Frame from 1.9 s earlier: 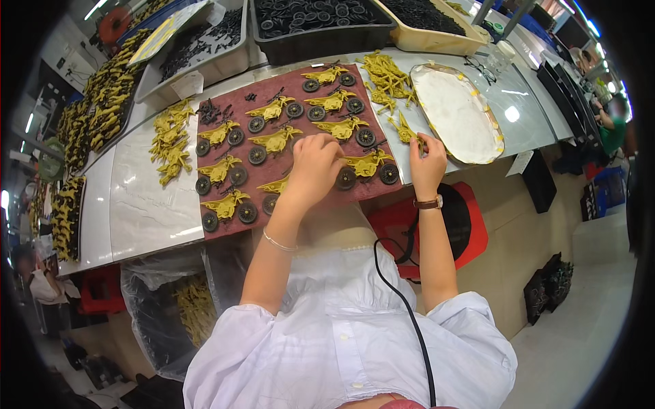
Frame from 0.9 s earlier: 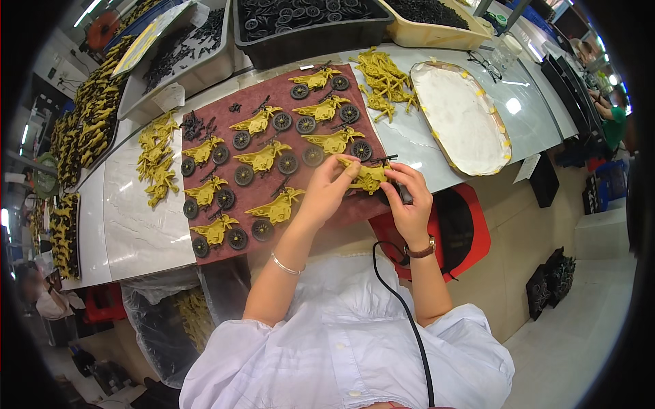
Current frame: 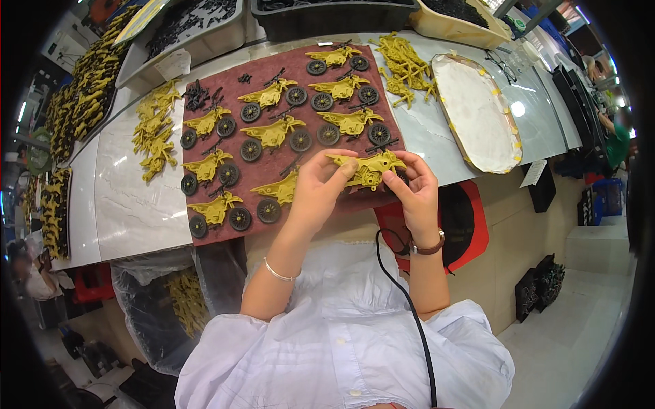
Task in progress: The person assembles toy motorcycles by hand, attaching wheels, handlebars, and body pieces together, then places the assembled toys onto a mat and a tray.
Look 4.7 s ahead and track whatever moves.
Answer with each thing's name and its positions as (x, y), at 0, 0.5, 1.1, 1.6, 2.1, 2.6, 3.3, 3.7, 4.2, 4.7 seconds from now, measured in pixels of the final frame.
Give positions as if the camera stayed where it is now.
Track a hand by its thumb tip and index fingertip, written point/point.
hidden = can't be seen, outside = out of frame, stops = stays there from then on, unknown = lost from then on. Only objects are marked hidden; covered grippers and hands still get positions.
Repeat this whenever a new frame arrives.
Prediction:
yellow toy motorcycle: (370, 171) (350, 193) (343, 188) (353, 195) (363, 201) (356, 202) (357, 201) (331, 198) (287, 225) (339, 210)
yellow plastic body half: (372, 168) (350, 190) (344, 186) (355, 193) (365, 200) (358, 200) (358, 200) (331, 198) (289, 227) (340, 210)
left hand: (351, 164)/(354, 156) (323, 193)/(327, 181) (337, 214)/(326, 185) (342, 219)/(324, 181) (338, 216)/(338, 206) (332, 207)/(331, 192) (331, 214)/(329, 194) (317, 216)/(308, 191) (301, 238)/(292, 214) (319, 216)/(318, 201)
right hand: (385, 177)/(391, 152) (366, 196)/(364, 177) (359, 199)/(365, 176) (362, 210)/(363, 188) (357, 216)/(358, 196) (347, 219)/(347, 198) (348, 215)/(349, 200) (331, 220)/(337, 201) (319, 243)/(320, 226) (337, 227)/(330, 210)

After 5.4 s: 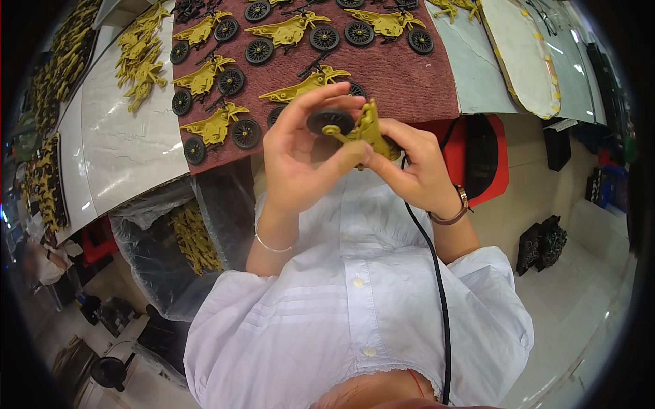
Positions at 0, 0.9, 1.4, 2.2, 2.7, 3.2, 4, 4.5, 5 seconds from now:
yellow toy motorcycle: (366, 131) (377, 139) (371, 142) (401, 123) (426, 70) stops
yellow toy motorcycle: (305, 87) (305, 87) (305, 87) (305, 87) (305, 87) (305, 87) (311, 90) (317, 99) (340, 80)
yellow plastic body half: (366, 131) (377, 141) (369, 146) (399, 125) (426, 70) stops
yellow plastic body half: hidden hidden hidden hidden hidden outside (314, 84) (319, 95) (342, 77)
left hand: (366, 134)/(353, 99) (351, 155)/(337, 118) (373, 167)/(370, 125) (375, 134)/(372, 104) (280, 96)/(270, 82) (278, 102)/(272, 92) (264, 76)/(294, 69) (301, 96)/(305, 85) (311, 113)/(321, 98)
right hand: (363, 160)/(361, 131) (403, 149)/(409, 116) (392, 159)/(397, 111) (435, 116)/(436, 99) (465, 39)/(477, 40) outside (360, 91)/(347, 68) (361, 105)/(350, 85) (366, 97)/(359, 71)

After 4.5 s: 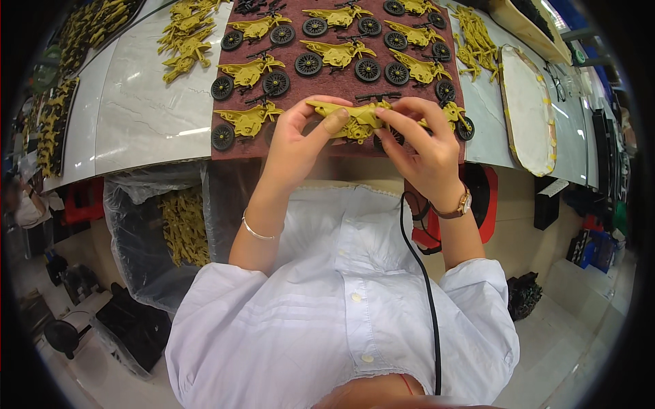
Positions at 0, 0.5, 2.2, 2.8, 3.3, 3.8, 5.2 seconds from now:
yellow toy motorcycle: (355, 122) (381, 111) (376, 155) (377, 164) (370, 153) (359, 146) (350, 107)
yellow plastic body half: (356, 119) (381, 109) (376, 155) (377, 166) (368, 155) (359, 146) (350, 107)
left hand: (342, 115)/(345, 107) (350, 133)/(359, 122) (352, 139)/(353, 110) (362, 178)/(369, 148) (368, 174)/(370, 140) (331, 140)/(362, 124) (331, 40)/(328, 40)
right hand: (388, 137)/(386, 117) (396, 131)/(394, 107) (384, 174)/(395, 140) (383, 176)/(399, 126) (401, 176)/(408, 141) (486, 49)/(498, 40) (486, 46)/(489, 49)

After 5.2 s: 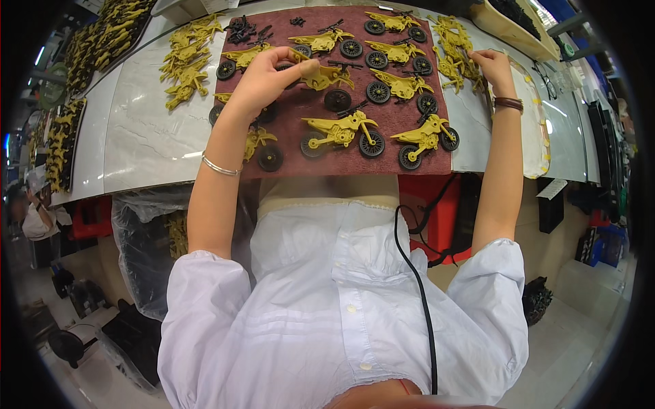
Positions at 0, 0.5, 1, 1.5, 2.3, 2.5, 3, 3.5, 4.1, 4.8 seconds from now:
yellow toy motorcycle: (322, 79) (316, 83) (333, 135) (335, 141) (352, 143) (355, 135) (357, 147) (350, 160) (349, 162) (350, 155)
yellow plastic body half: (470, 67) (395, 47) (335, 129) (337, 137) (353, 141) (357, 133) (359, 145) (351, 160) stops
left hand: (313, 67)/(312, 66) (285, 66)/(308, 68) (304, 112)/(330, 115) (320, 134)/(330, 124) (336, 159)/(337, 132) (343, 163)/(343, 147) (340, 169)/(340, 159) (330, 158)/(325, 133) (323, 161)/(317, 140) (343, 179)/(341, 149)
right hand: (469, 54)/(474, 57) (422, 72)/(425, 56) (368, 137)/(365, 119) (364, 148)/(361, 128) (369, 155)/(367, 135) (373, 144)/(376, 127) (362, 166)/(362, 144) (357, 179)/(359, 154) (369, 173)/(372, 147) (368, 179)/(378, 143)

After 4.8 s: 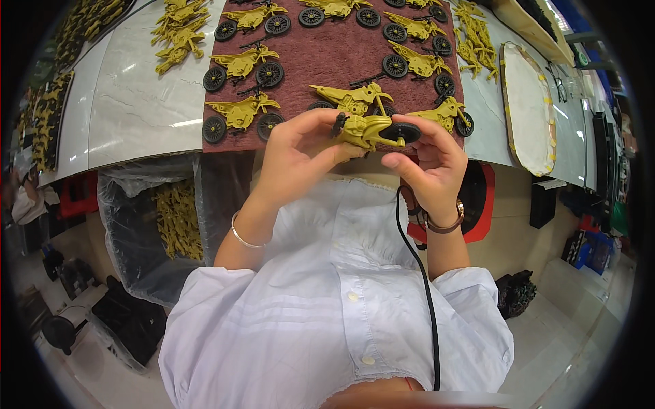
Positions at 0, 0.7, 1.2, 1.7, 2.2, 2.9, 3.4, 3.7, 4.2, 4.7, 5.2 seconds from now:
yellow toy motorcycle: (364, 131) (366, 135) (336, 128) (334, 48) stops
yellow toy motorcycle: (339, 8) (339, 8) (339, 8) (339, 8) (339, 8) outside (350, 5) (374, 97) (368, 114) (376, 122) (383, 102)
yellow plastic body half: (363, 134) (365, 138) (336, 128) (334, 48) stops
yellow plastic body half: hidden hidden hidden hidden (480, 61) (505, 101) (487, 77) (378, 91) (369, 110) (377, 120) (384, 101)
left hand: (356, 156)/(355, 123) (364, 158)/(367, 119) (322, 132)/(333, 98) (345, 46)/(344, 28) (318, 4)/outside outside outside (311, 62)/(352, 67) (313, 76)/(358, 89) (353, 115)/(363, 97) (350, 119)/(355, 99)
right hand: (384, 160)/(399, 120) (395, 158)/(403, 126) (475, 68)/(479, 54) (485, 65)/(488, 63) (486, 70)/(491, 62) (512, 113)/(520, 106) (500, 99)/(515, 89) (415, 109)/(424, 87) (398, 126)/(401, 104) (405, 124)/(417, 89) (405, 122)/(408, 98)

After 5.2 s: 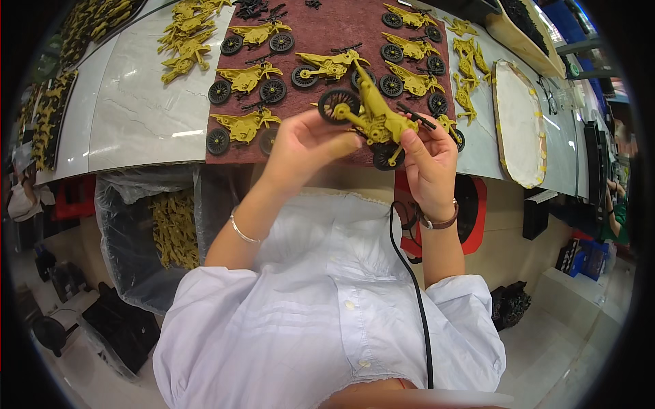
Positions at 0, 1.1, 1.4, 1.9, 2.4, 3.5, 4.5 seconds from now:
yellow toy motorcycle: (379, 121) (364, 155) (356, 163) (361, 173) (351, 154) (326, 21) (331, 23)
yellow plastic body half: (380, 120) (363, 155) (356, 163) (361, 175) (351, 156) (326, 21) (331, 23)
left hand: (348, 136)/(353, 118) (347, 145)/(344, 116) (339, 154)/(338, 127) (348, 184)/(357, 151) (340, 171)/(346, 136) (330, 26)/outside (400, 76)/(398, 64)
right hand: (399, 139)/(402, 116) (374, 175)/(377, 148) (369, 181)/(370, 147) (367, 189)/(365, 160) (375, 183)/(386, 141) (467, 114)/(476, 109) (475, 126)/(478, 121)

